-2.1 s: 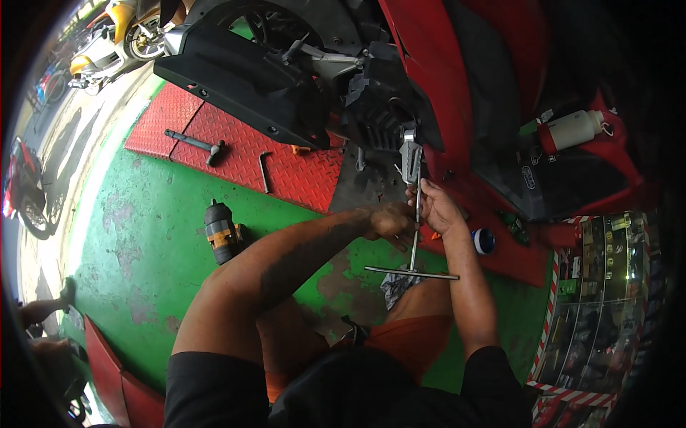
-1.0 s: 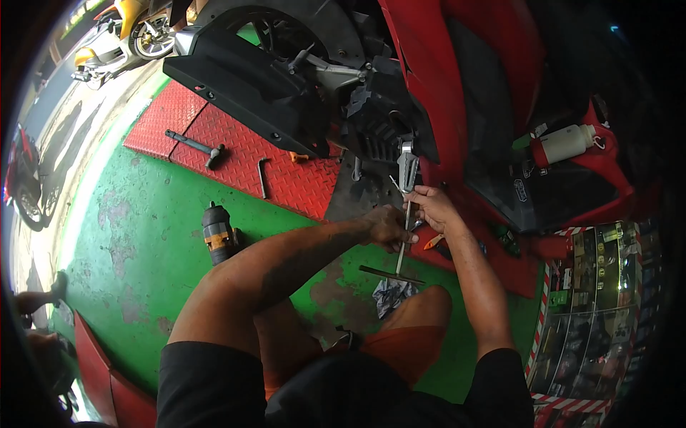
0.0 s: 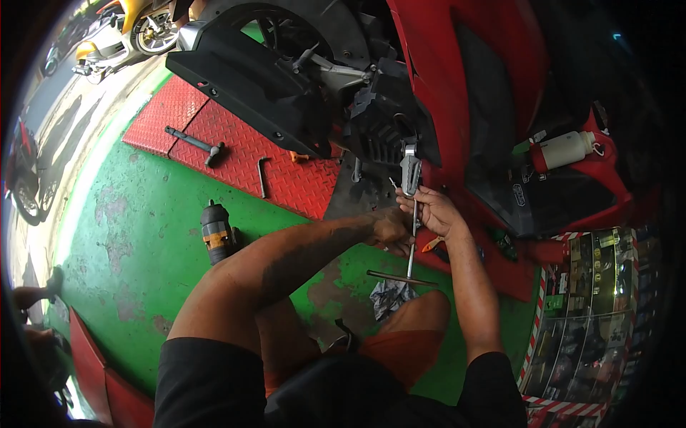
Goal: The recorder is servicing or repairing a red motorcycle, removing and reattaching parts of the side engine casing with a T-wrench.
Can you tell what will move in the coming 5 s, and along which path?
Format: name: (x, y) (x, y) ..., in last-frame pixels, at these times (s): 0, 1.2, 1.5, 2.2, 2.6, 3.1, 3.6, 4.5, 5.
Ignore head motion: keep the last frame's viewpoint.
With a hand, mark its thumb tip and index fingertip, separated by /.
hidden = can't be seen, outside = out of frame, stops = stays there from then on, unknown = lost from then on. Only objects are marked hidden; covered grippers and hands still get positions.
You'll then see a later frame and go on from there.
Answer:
steel T-handle socket wrench: (413, 243) (332, 244) (352, 240) (371, 226) (381, 215) (394, 206) (395, 203) (319, 231) (294, 237)
left hand: (415, 244)/(414, 244) (311, 270)/(305, 273) (327, 269)/(324, 270) (354, 257)/(350, 262) (359, 252)/(357, 256) (386, 229)/(374, 239) (395, 216)/(393, 229) (306, 236)/(299, 237) (273, 249)/(264, 251)
right hand: (417, 188)/(408, 186) (388, 191)/(382, 190) (416, 193)/(409, 192) (421, 163)/(412, 160) (427, 163)/(418, 156) (432, 163)/(422, 155) (419, 183)/(405, 180) (303, 349)/(298, 347) (294, 324)/(296, 323)

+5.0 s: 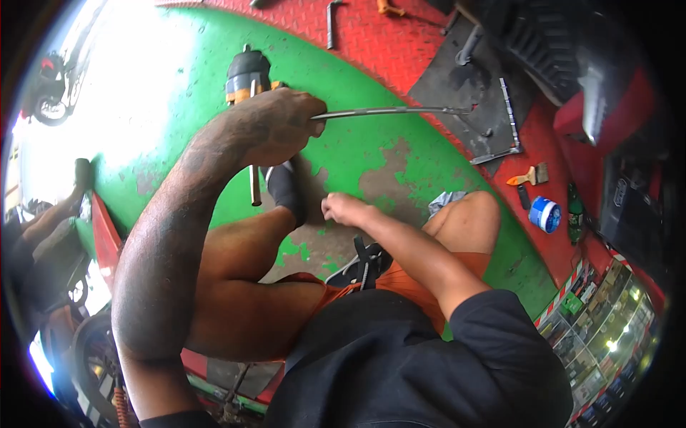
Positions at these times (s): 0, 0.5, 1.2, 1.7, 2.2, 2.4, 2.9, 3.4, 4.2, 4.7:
steel T-handle socket wrench: (348, 112) (409, 101) (412, 95) (469, 106) (519, 113) (541, 130) (546, 112) (549, 142) (503, 199) (527, 187)
left hand: (311, 127)/(296, 126) (387, 106)/(377, 101) (385, 101)/(379, 93) (454, 133)/(435, 148) (506, 141)/(481, 144) (518, 172)/(491, 157) (526, 214)/(511, 174) (559, 162)/(534, 194) (552, 188)/(527, 198) (559, 203)/(533, 202)
right hand: (324, 213)/(327, 212) (501, 116)/(499, 109) (528, 127)/(525, 117) (562, 78)/(547, 59) (576, 75)/(558, 51) (582, 82)/(565, 51) (575, 85)/(555, 56) (581, 119)/(557, 84) (577, 116)/(558, 81) (578, 116)/(562, 91)

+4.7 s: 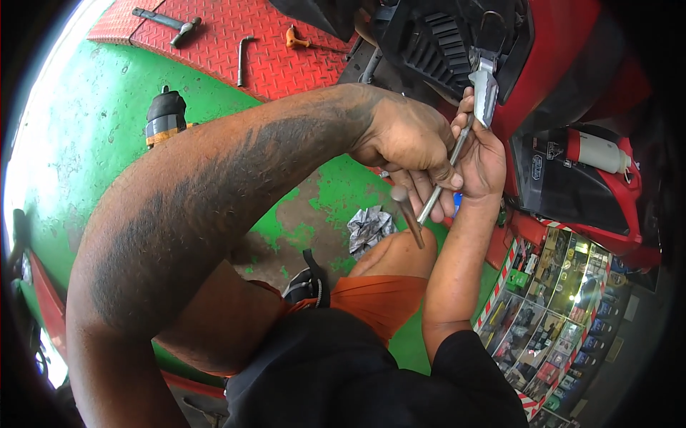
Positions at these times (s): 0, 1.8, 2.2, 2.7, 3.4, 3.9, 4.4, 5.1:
steel T-handle socket wrench: (441, 184) (416, 180) (426, 177) (418, 162) (423, 152) (413, 136) (396, 166) (410, 165)
left hand: (471, 188)/(448, 195) (460, 176)/(436, 173) (448, 175)/(436, 168) (360, 109)/(302, 113) (416, 204)/(421, 161) (406, 173)/(405, 149) (386, 212)/(385, 193) (407, 194)/(413, 179)
right hand: (483, 115)/(467, 96) (472, 111)/(454, 100) (471, 109)/(454, 101) (468, 105)/(454, 96) (465, 98)/(448, 88) (457, 88)/(433, 85) (423, 129)/(401, 128) (440, 118)/(421, 116)

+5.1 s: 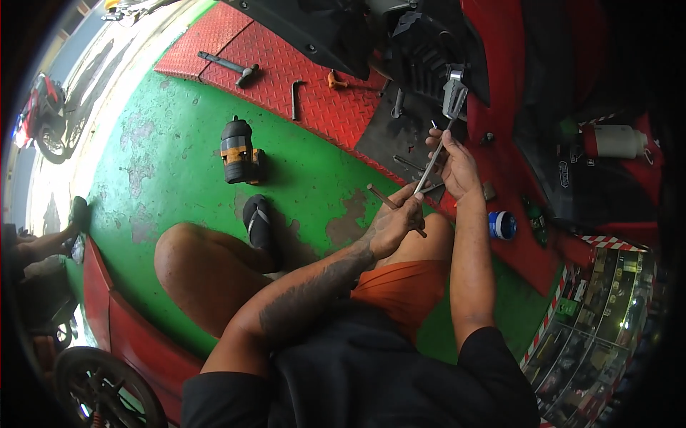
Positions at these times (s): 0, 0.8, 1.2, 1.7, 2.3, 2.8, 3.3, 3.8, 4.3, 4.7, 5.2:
steel T-handle socket wrench: (427, 174) (430, 164) (350, 142) (348, 129) (351, 131) (343, 127) (363, 184) (405, 179) (384, 181) (333, 198) (361, 225)
orange-handled T hex key: (337, 81) (337, 81) (337, 81) (337, 81) (337, 81) (337, 81) hidden hidden hidden (334, 171) (348, 215)
left hand: (421, 196)/(430, 185) (406, 212)/(410, 181) (339, 180)/(340, 165) (332, 148)/(351, 141) (347, 150)/(348, 131) (333, 161)/(330, 139) (337, 141)/(326, 141) (295, 103)/(287, 104) (342, 90)/(338, 82) (350, 169)/(339, 168) (396, 112)/(394, 104)
right hand: (449, 133)/(435, 133) (442, 144)/(429, 142) (365, 118)/(352, 121) (366, 100)/(358, 101) (355, 103)/(346, 111) (358, 117)/(361, 114) (355, 187)/(353, 185) (409, 176)/(411, 163) (396, 174)/(400, 163) (380, 161)/(363, 162) (382, 192)/(379, 195)

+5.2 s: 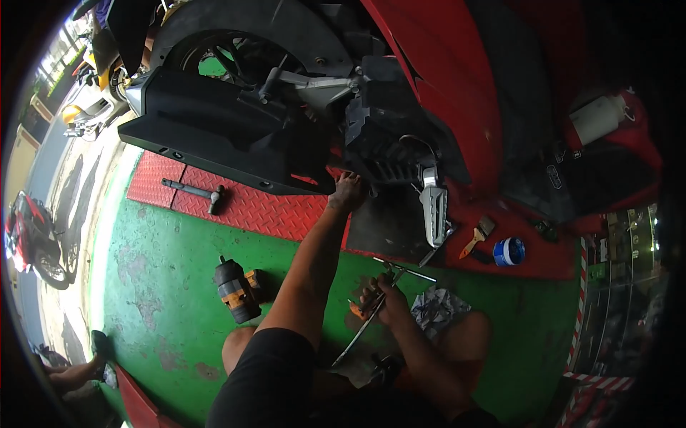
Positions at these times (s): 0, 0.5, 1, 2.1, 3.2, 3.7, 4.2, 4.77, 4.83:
steel T-handle socket wrench: (373, 315) (395, 307) (355, 294) (358, 294) hidden (464, 320) (455, 301) (450, 298) (443, 298)
ball-peen hammer: (196, 192) (196, 192) (196, 192) (192, 193) (411, 301) (462, 322) (456, 301) (451, 302) (451, 299)
orange-handled T hex key: (358, 311) (380, 316) (343, 305) (340, 307) hidden (455, 321) (452, 296) (444, 300) (441, 299)
left hand: (368, 187)/(363, 177) (327, 187)/(328, 176) (314, 214)/(307, 210) (226, 215)/(224, 212) (441, 282)/(442, 275) (466, 253)/(470, 243) (484, 263)/(477, 251) (405, 258)/(401, 253) (398, 263)/(393, 261)
right hand: (382, 277)/(380, 280) (404, 274)/(395, 279) (366, 262)/(360, 267) (358, 255)/(349, 257) (439, 279)/(430, 276) (491, 297)/(482, 307) (490, 278)/(478, 275) (483, 275)/(471, 273) (482, 273)/(469, 272)

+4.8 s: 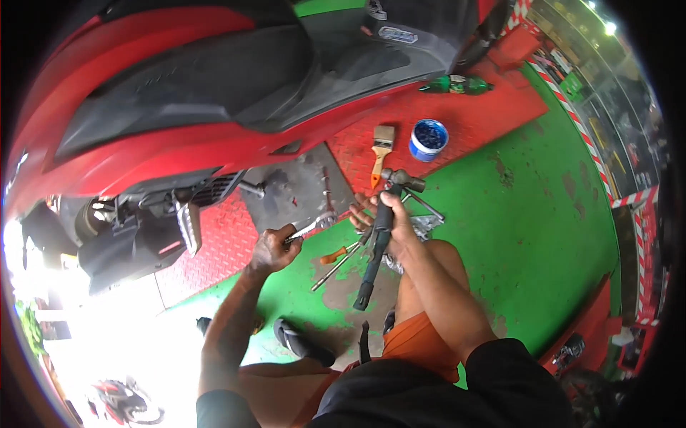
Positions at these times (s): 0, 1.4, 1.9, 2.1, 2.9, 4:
steel T-handle socket wrench: (358, 246) (405, 259) outside hidden hidden hidden
ball-peen hammer: (379, 238) (331, 297) outside outside hidden outside
black and orange impact driver: (206, 325) (243, 301) (448, 314) (585, 328) (608, 327) (603, 313)
orange-handled T hex key: (333, 256) (309, 364) hidden hidden hidden hidden
left hand: (298, 241)/(293, 242) (247, 315)/(255, 281) (435, 338)/(463, 279) (582, 347)/(603, 309) (605, 333)/(616, 329) (353, 175)/(339, 164)
right hand: (384, 194)/(374, 201) (367, 252)/(350, 264) outside/(545, 412) unknown

